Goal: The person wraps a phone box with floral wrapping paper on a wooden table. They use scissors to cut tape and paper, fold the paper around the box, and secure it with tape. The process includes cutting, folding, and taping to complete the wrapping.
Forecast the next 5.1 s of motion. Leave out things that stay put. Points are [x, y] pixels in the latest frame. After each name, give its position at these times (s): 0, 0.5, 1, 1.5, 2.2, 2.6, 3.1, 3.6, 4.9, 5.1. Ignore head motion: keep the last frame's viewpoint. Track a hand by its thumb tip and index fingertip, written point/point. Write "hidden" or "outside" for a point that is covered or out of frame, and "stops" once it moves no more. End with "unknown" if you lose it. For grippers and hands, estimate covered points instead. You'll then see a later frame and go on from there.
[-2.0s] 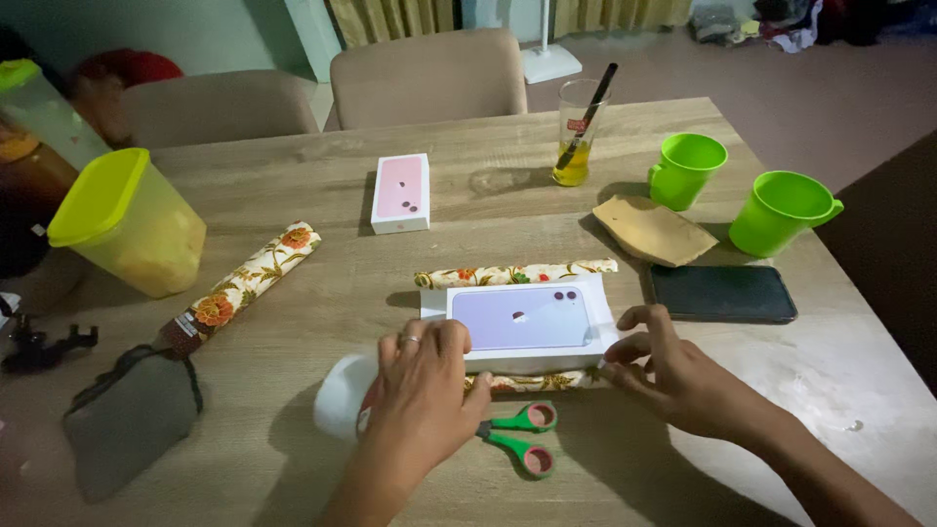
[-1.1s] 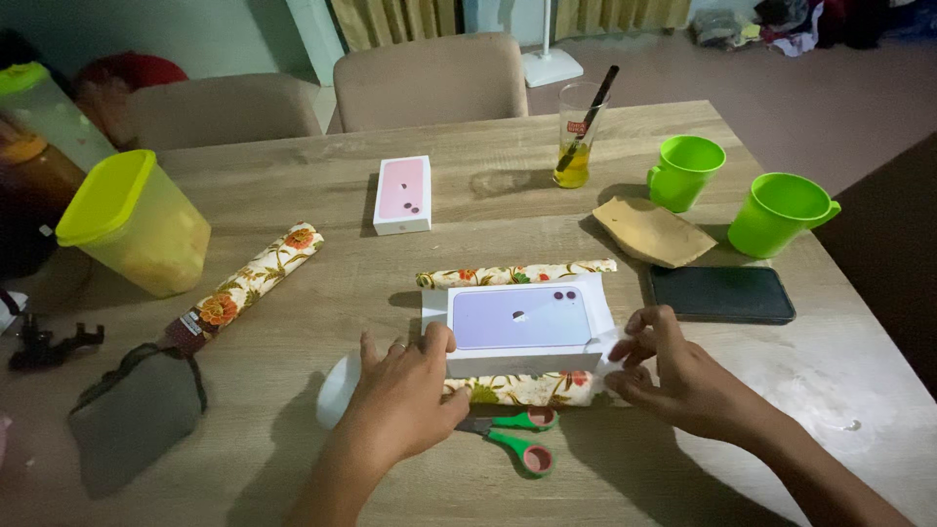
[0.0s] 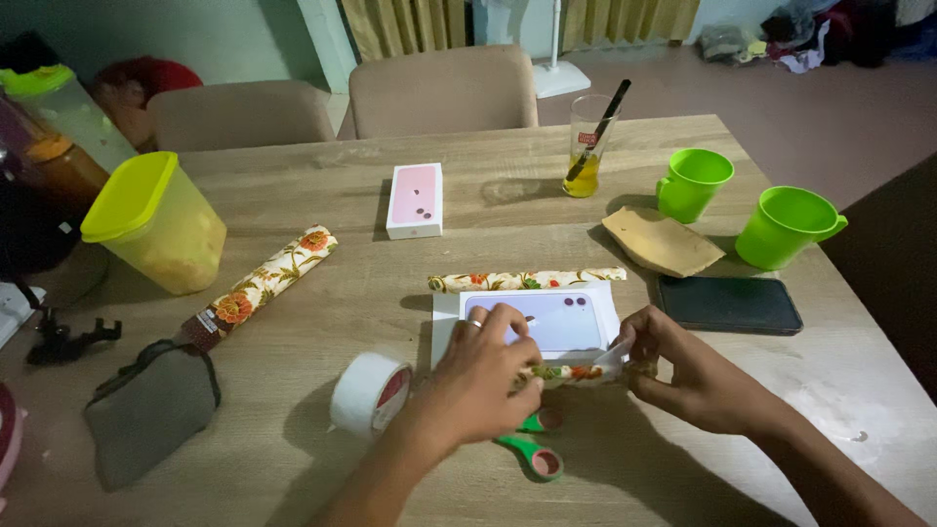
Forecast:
small piece of clear tape: [616, 353] [601, 322] [595, 317] [592, 313] [578, 308] [572, 312] [572, 311] [569, 310] [601, 302] [596, 304]
left hand: [536, 390]/[529, 368] [510, 351]/[496, 338] [509, 344]/[498, 330] [506, 343]/[501, 328] [504, 342]/[493, 324] [500, 345]/[484, 331] [479, 345]/[458, 337] [465, 290]/[468, 275] [547, 347]/[544, 297] [543, 341]/[550, 316]
right hand: [624, 381]/[615, 341] [615, 349]/[622, 317] [606, 340]/[616, 314] [598, 339]/[594, 305] [591, 340]/[572, 302] [590, 342]/[567, 307] [589, 343]/[566, 302] [587, 342]/[563, 297] [618, 309]/[622, 306] [614, 309]/[617, 312]

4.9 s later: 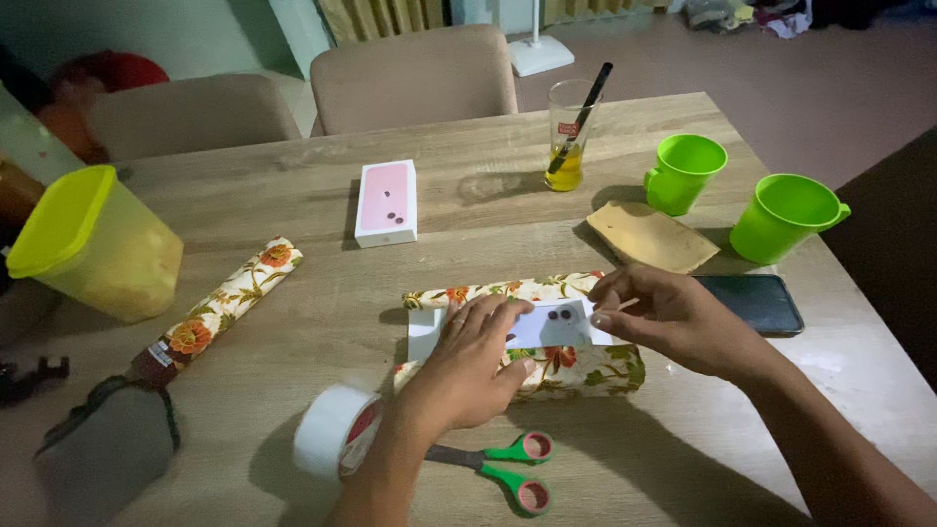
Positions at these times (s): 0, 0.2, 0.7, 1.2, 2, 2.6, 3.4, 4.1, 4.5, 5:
small piece of clear tape: [584, 313] [579, 315] [581, 317] [574, 324] [577, 333] stops
left hand: [527, 366]/[523, 310] [523, 360]/[530, 332] [508, 371]/[557, 360] [543, 380]/[547, 369] [549, 368]/[534, 347] [547, 361]/[541, 336] [546, 362]/[538, 335] [543, 365]/[564, 350] [542, 365]/[555, 342] [544, 364]/[547, 337]
right hand: [602, 322]/[606, 317] [598, 321]/[602, 322] [577, 332]/[605, 345] [579, 332]/[592, 341] [580, 337]/[594, 355] [580, 337]/[598, 352] [579, 338]/[593, 352] [579, 336]/[595, 347] stops

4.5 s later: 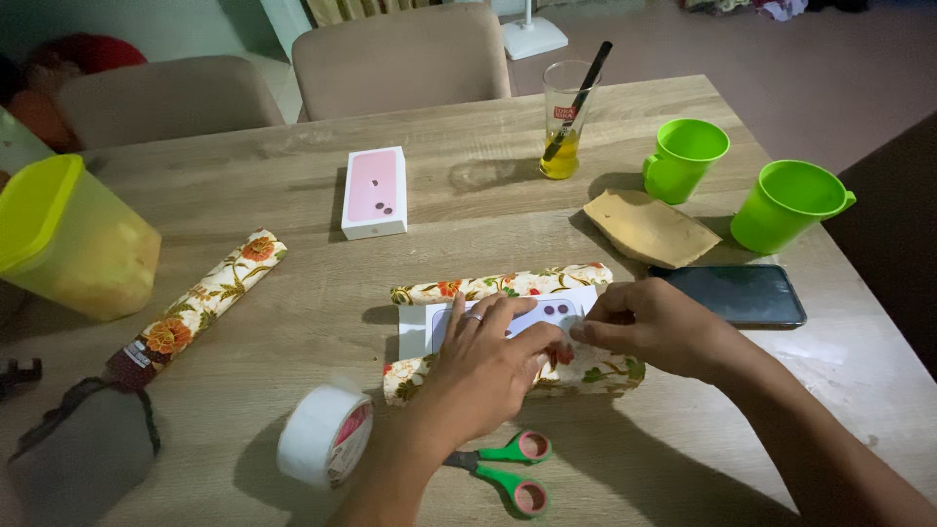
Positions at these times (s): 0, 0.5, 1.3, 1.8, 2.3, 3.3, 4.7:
left hand: [538, 363]/[551, 339] [540, 361]/[543, 333] [536, 363]/[558, 346] [539, 365]/[557, 346] [533, 366]/[544, 352] [538, 363]/[554, 356] [540, 368]/[577, 356]
right hand: [578, 330]/[600, 339] [579, 336]/[597, 343] [575, 334]/[601, 347] [576, 348]/[591, 345] [571, 356]/[591, 345] [595, 341]/[593, 323] [594, 339]/[595, 316]

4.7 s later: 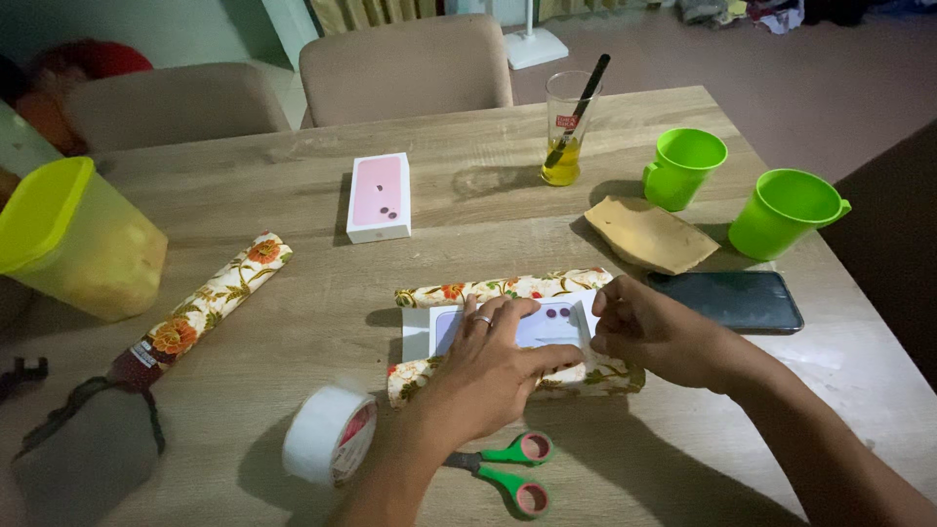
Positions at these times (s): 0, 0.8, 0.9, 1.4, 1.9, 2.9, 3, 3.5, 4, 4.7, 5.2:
left hand: [541, 371]/[578, 359] [528, 374]/[580, 356] [530, 374]/[582, 354] [528, 370]/[584, 353] [531, 369]/[583, 347] [541, 365]/[578, 347] [541, 365]/[582, 346] [543, 360]/[576, 339] [544, 360]/[572, 324] [544, 357]/[544, 291] [543, 360]/[542, 302]
right hand: [595, 342]/[596, 320] [599, 340]/[597, 317] [600, 336]/[599, 312] [632, 322]/[620, 301] [621, 398]/[594, 361] [610, 402]/[587, 359] [607, 403]/[583, 361] [599, 394]/[578, 352] [593, 400]/[579, 350] [587, 380]/[569, 340] [575, 377]/[559, 339]

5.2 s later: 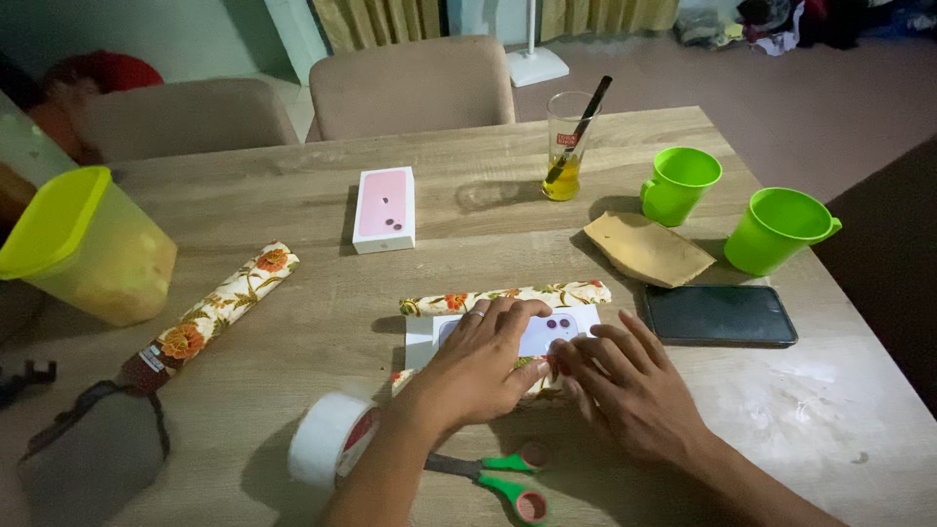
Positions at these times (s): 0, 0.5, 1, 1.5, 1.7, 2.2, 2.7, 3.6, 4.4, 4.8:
left hand: [543, 369]/[542, 312] [543, 369]/[540, 310] [544, 370]/[543, 307] [541, 368]/[537, 321] [546, 371]/[555, 341] [539, 369]/[541, 351] [531, 355]/[531, 325] [543, 337]/[543, 289] [546, 356]/[535, 291] [536, 355]/[540, 295]
right hand: [574, 386]/[559, 349] [583, 398]/[563, 352] [572, 387]/[548, 345] [580, 377]/[563, 326] [596, 386]/[571, 350] [597, 396]/[572, 360] [607, 384]/[586, 350] [615, 375]/[591, 336] [605, 373]/[577, 348] [608, 371]/[578, 350]

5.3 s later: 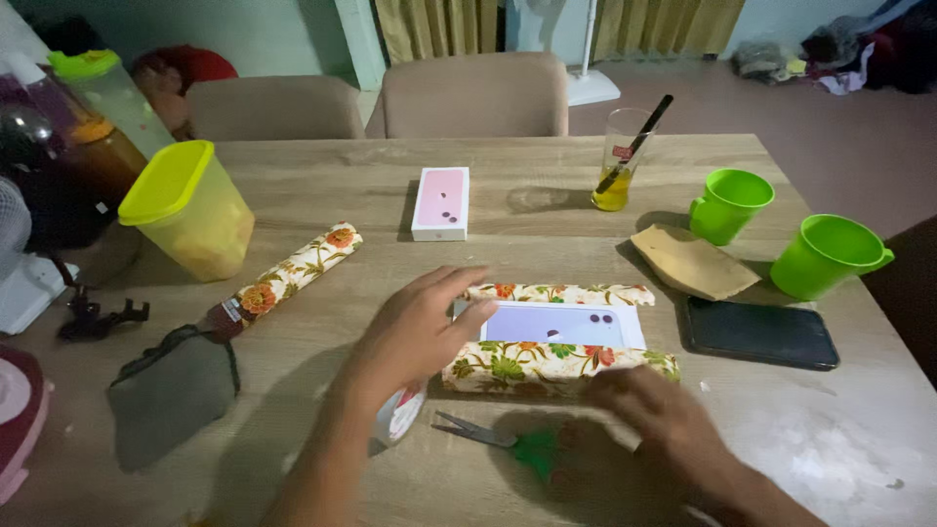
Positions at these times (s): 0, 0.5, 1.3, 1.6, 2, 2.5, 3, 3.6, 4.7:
roll of clear tape: [397, 411] [377, 399] [381, 364] [378, 371] [375, 404] [361, 400] [356, 408] [370, 405] [464, 397]
green-handled scissors: [512, 444] [512, 444] [512, 444] [512, 444] [512, 444] [512, 444] [512, 444] [517, 441] [542, 452]
left hand: [486, 308]/[481, 279] [411, 402]/[364, 330] [413, 402]/[375, 320] [398, 386]/[376, 323] [394, 385]/[377, 343] [357, 352]/[379, 360] [359, 357]/[377, 361] [366, 346]/[381, 362] [461, 335]/[472, 343]
right hand: [603, 418]/[593, 378] [483, 423]/[477, 391] [434, 341]/[431, 337] [425, 342]/[424, 343] [396, 361]/[401, 360] [385, 345]/[395, 344] [391, 359]/[393, 337] [562, 471]/[563, 449] [591, 483]/[582, 438]

